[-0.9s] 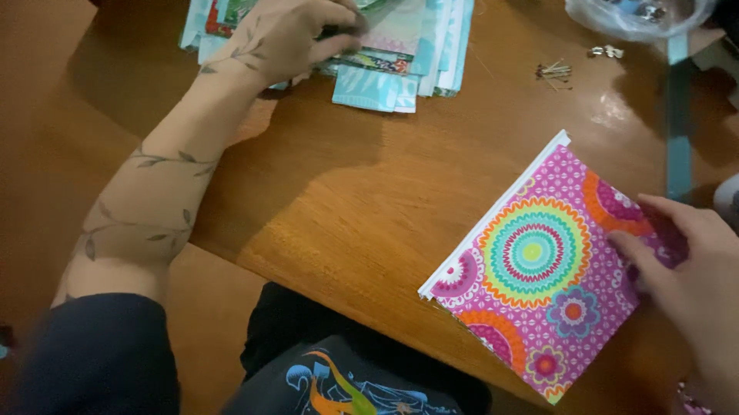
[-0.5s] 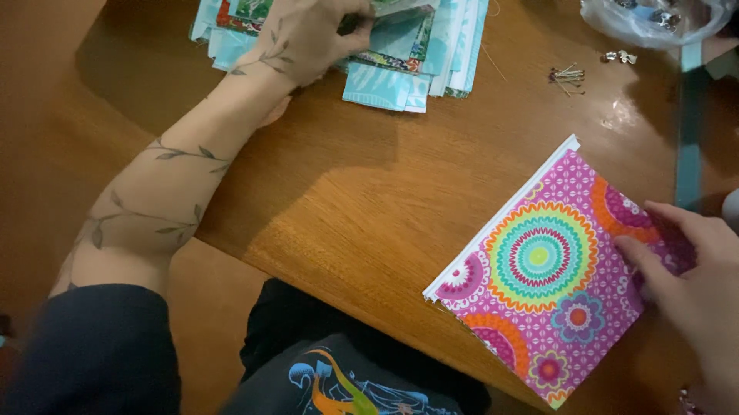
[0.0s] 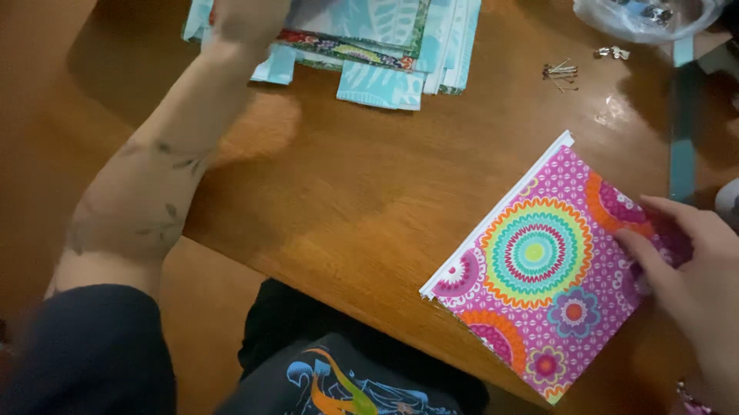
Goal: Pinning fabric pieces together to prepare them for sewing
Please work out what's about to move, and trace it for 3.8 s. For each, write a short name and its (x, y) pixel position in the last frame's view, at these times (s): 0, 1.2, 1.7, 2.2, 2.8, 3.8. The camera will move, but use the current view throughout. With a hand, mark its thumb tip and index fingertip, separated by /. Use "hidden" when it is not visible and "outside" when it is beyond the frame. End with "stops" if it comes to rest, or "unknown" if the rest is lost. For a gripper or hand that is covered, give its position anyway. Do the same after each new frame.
pink patterned fabric panel with zipper: hidden (437, 156) (441, 156) (441, 156) (444, 154) (427, 170)
right hand: (622, 235)/(642, 200) (548, 292)/(580, 213) (545, 295)/(580, 212) (544, 292)/(582, 211) (557, 270)/(599, 214) (585, 257)/(606, 233)

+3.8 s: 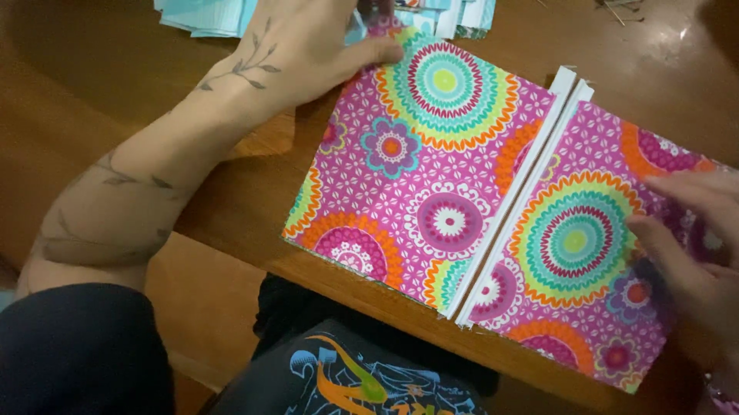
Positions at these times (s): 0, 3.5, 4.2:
pink patterned fabric panel with zipper: (600, 242) (589, 225) (613, 205)
right hand: (633, 216)/(654, 181) (469, 289)/(461, 245) (456, 243)/(526, 92)

